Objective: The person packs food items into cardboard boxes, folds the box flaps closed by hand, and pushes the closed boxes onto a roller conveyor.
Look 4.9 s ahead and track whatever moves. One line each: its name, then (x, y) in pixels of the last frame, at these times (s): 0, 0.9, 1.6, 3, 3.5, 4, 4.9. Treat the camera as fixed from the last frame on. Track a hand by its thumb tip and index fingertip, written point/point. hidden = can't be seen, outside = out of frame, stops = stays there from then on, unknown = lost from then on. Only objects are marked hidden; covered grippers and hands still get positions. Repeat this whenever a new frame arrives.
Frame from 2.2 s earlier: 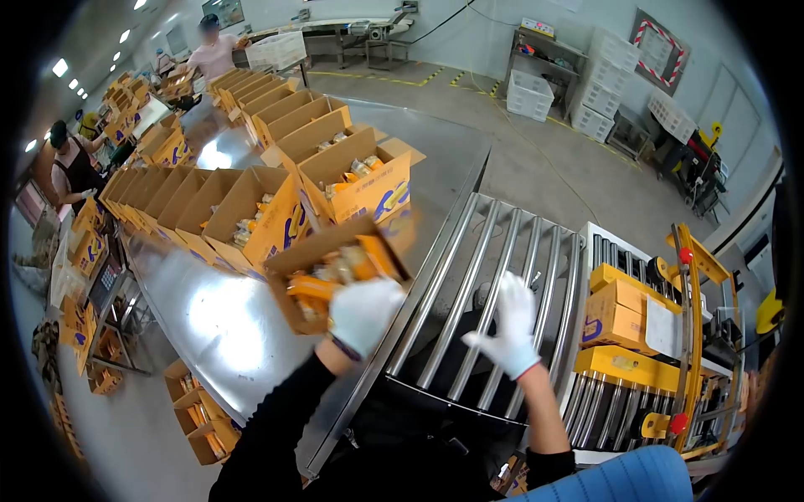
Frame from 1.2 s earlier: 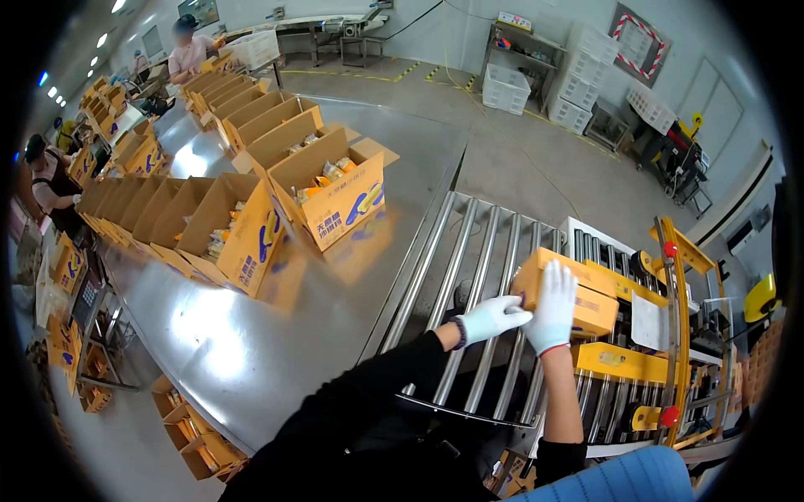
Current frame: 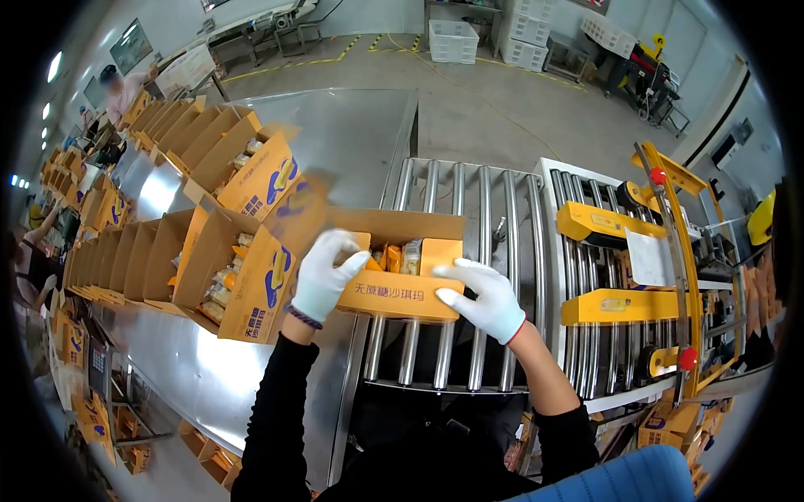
orange cardboard snack box: (396, 266) (586, 258) (625, 287) hidden hidden hidden hidden
orange cardboard snack box: (236, 276) (223, 284) (297, 316) (594, 262) (616, 275) hidden hidden
orange cardboard snack box: (247, 172) (247, 172) (247, 172) (307, 183) (412, 263) (405, 272) hidden
orange cardboard snack box: (173, 261) (173, 261) (173, 261) (173, 261) (173, 261) (173, 261) (371, 276)
left hand: (365, 258)/(352, 244) (271, 297)/(252, 281) (301, 289)/(297, 275) (323, 210)/(314, 206) (382, 260)/(374, 256) (380, 231)/(362, 213) (383, 339)/(378, 333)
right hand: (438, 300)/(439, 269) (557, 258)/(556, 231) (375, 328)/(373, 332) (537, 269)/(542, 232) (437, 326)/(432, 300) (431, 319)/(445, 257) (432, 332)/(420, 280)

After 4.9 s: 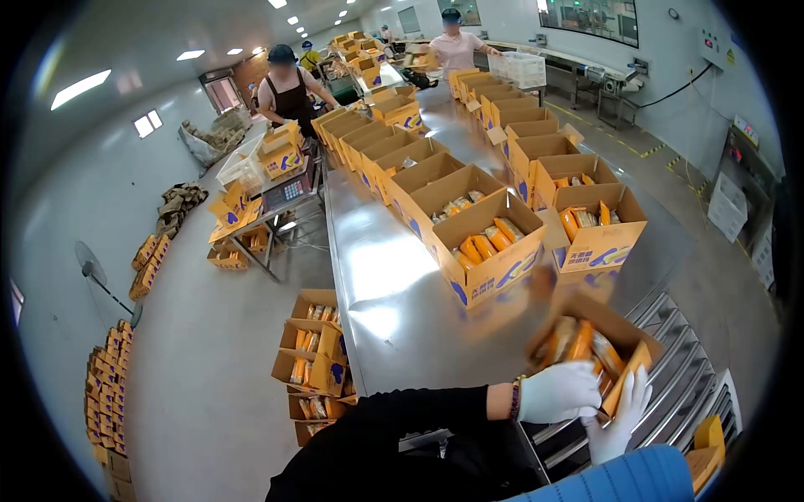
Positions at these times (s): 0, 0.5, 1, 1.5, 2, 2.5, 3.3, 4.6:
orange cardboard snack box: (590, 351) (612, 356) (698, 403) (690, 430) hidden hidden hidden hidden
orange cardboard snack box: (595, 230) (595, 230) (595, 230) (608, 231) (640, 366) (653, 357) (682, 357) hidden
orange cardboard snack box: (487, 248) (487, 248) (487, 248) (487, 248) (487, 248) (487, 248) (487, 248) (639, 348)
left hand: (589, 395)/(590, 388) (614, 337)/(608, 322) (654, 399)/(656, 381) (619, 278)/(612, 275) (621, 359)/(621, 324) (629, 379)/(629, 346) (661, 361)/(643, 348) (593, 285)/(589, 270)
right hand: (597, 421)/(634, 379) (617, 405)/(658, 362) (656, 428)/(700, 396) (674, 434)/(700, 425) (598, 437)/(625, 400) (633, 439)/(660, 415) (666, 389)/(666, 393) (579, 402)/(608, 375)

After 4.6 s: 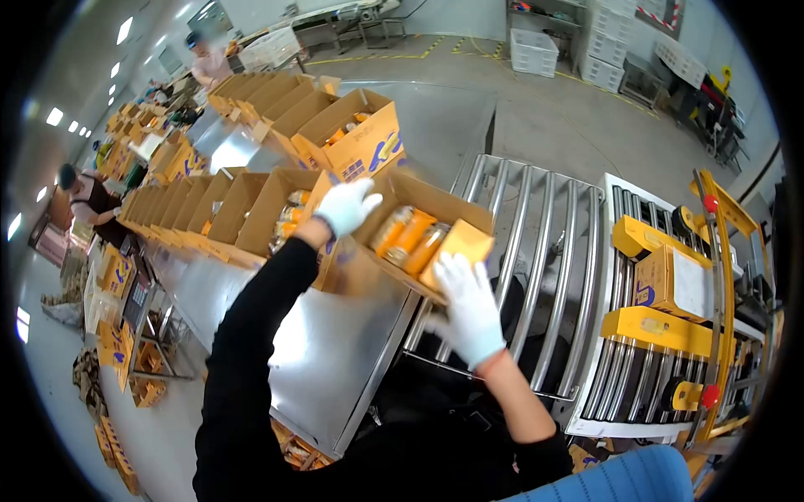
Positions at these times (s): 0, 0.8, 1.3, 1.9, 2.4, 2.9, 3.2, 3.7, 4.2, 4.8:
orange cardboard snack box: (421, 238) (567, 245) (638, 278) (638, 278) hidden hidden hidden hidden hidden hidden
orange cardboard snack box: (289, 221) (289, 221) (305, 224) (406, 250) (587, 248) (660, 269) (660, 269) hidden hidden hidden
orange cardboard snack box: (352, 138) (352, 138) (352, 138) (352, 138) (352, 138) (366, 141) (454, 237) (458, 234) (506, 250) (654, 283)
orange cardboard snack box: (239, 211) (239, 211) (239, 211) (239, 211) (239, 211) (239, 211) (239, 211) (239, 211) (239, 211) (292, 226)
left hand: (379, 200)/(370, 190) (540, 255)/(536, 243) (340, 260)/(339, 262) (405, 240)/(390, 229) (547, 267)/(544, 253) (388, 158)/(378, 161) (402, 212)/(405, 211) (430, 217)/(419, 202) (484, 209)/(465, 199) (312, 234)/(302, 232)
right hand: (436, 311)/(442, 271) (551, 275)/(577, 222) (522, 292)/(552, 236) (449, 278)/(459, 214) (561, 267)/(591, 224) (530, 309)/(529, 283) (472, 303)/(480, 260) (475, 295)/(493, 235) (528, 305)/(559, 245) (579, 281)/(579, 261)

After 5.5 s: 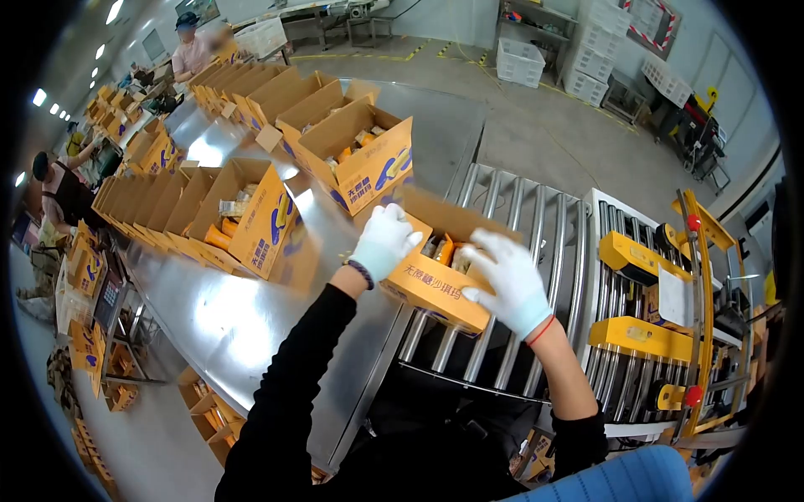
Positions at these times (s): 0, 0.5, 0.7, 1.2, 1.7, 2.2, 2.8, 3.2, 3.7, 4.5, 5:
orange cardboard snack box: (446, 264) (564, 260) (626, 274) (662, 294) hidden hidden hidden hidden hidden hidden hidden
orange cardboard snack box: (358, 156) (358, 156) (358, 156) (429, 228) (472, 245) (639, 270) (670, 289) (670, 289) hidden hidden hidden
orange cardboard snack box: (314, 118) (314, 118) (314, 118) (314, 118) (314, 118) (314, 118) (451, 248) (481, 250) (596, 266) (671, 305) hidden
orange cardboard snack box: (244, 217) (244, 217) (244, 217) (244, 217) (244, 217) (244, 217) (244, 217) (244, 217) (244, 217) (416, 270) (414, 278)
left hand: (416, 234)/(403, 231) (524, 254)/(511, 232) (521, 271)/(518, 246) (413, 189)/(409, 182) (436, 219)/(422, 200) (557, 282)/(549, 257) (412, 272)/(411, 265) (464, 224)/(449, 202) (557, 278)/(552, 265) (357, 317)/(362, 299) (356, 249)/(352, 235)
right hand: (468, 292)/(468, 246) (533, 297)/(563, 244) (571, 280)/(578, 256) (473, 328)/(495, 275) (491, 272)/(522, 219) (567, 280)/(598, 242) (493, 307)/(527, 253) (513, 265)/(532, 214) (557, 285)/(588, 240) (443, 330)/(452, 279) (439, 324)/(460, 259)

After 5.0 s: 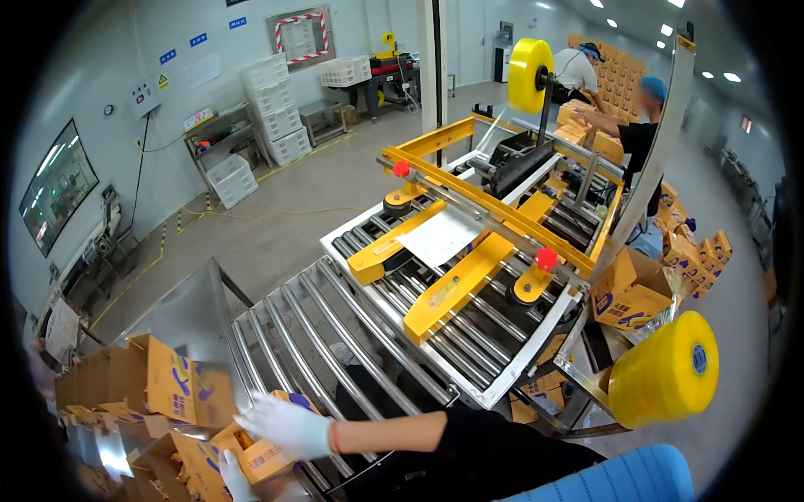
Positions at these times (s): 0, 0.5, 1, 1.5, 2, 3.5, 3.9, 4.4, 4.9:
orange cardboard snack box: (261, 442) (326, 311) (350, 300) (368, 297) hidden hidden hidden hidden hidden
orange cardboard snack box: (188, 467) (188, 467) (151, 474) (221, 450) (233, 421) hidden hidden hidden hidden
orange cardboard snack box: (163, 379) (163, 379) (163, 379) (163, 379) (163, 379) (263, 358) (267, 354) (293, 345) (362, 293)
orange cardboard snack box: (93, 411) (93, 411) (93, 411) (93, 411) (93, 411) (93, 411) (93, 411) (93, 411) (144, 397)
left hand: (231, 452)/(220, 445) (314, 346)/(306, 335) (204, 418)/(167, 408) (279, 468)/(273, 465) (256, 411)/(233, 402) (238, 382)/(232, 365) (254, 337)/(236, 334) (283, 322)/(276, 320) (198, 367)/(183, 362)
right hand: (286, 461)/(244, 419) (339, 346)/(330, 296) (401, 301)/(373, 271) (311, 426)/(279, 376) (298, 405)/(267, 380) (335, 382)/(324, 342) (292, 348)/(271, 306) (344, 353)/(318, 304) (370, 320)/(352, 282)

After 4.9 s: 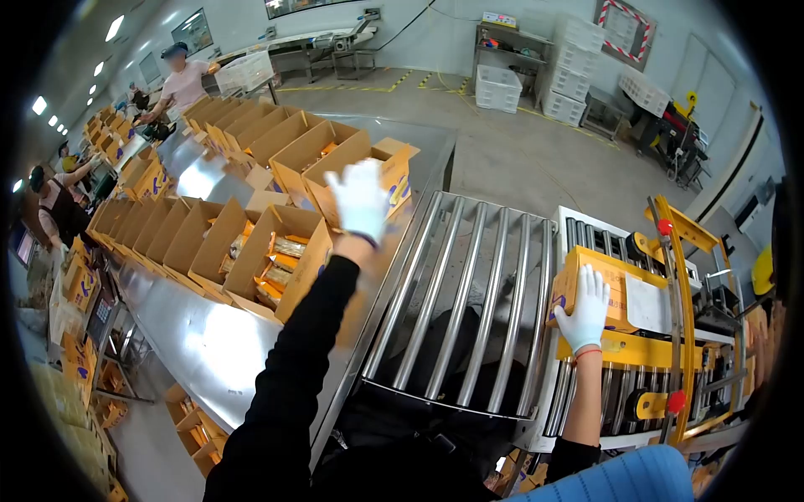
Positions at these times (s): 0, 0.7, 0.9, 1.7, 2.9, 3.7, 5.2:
orange cardboard snack box: (601, 291) (633, 307) hidden hidden hidden hidden hidden
orange cardboard snack box: (362, 178) (461, 278) (453, 282) (594, 302) hidden hidden hidden
orange cardboard snack box: (281, 264) (281, 264) (281, 264) (313, 270) (560, 295) (626, 308) hidden
orange cardboard snack box: (226, 247) (226, 247) (226, 247) (226, 247) (226, 247) (373, 286) (614, 299)
orange cardboard snack box: (314, 154) (314, 154) (314, 154) (314, 154) (314, 154) (314, 154) (415, 215)
left hand: (392, 197)/(381, 181) (449, 263)/(438, 253) (442, 250)/(427, 235) (349, 305)/(335, 296) (501, 324)/(499, 314) (319, 262)/(317, 258) (427, 180)/(413, 178)
right hand: (556, 307)/(578, 269) (479, 313)/(482, 279) (478, 317)/(503, 263) (513, 322)/(510, 298) (530, 303)/(558, 265) (417, 346)/(413, 317) (447, 320)/(468, 269)

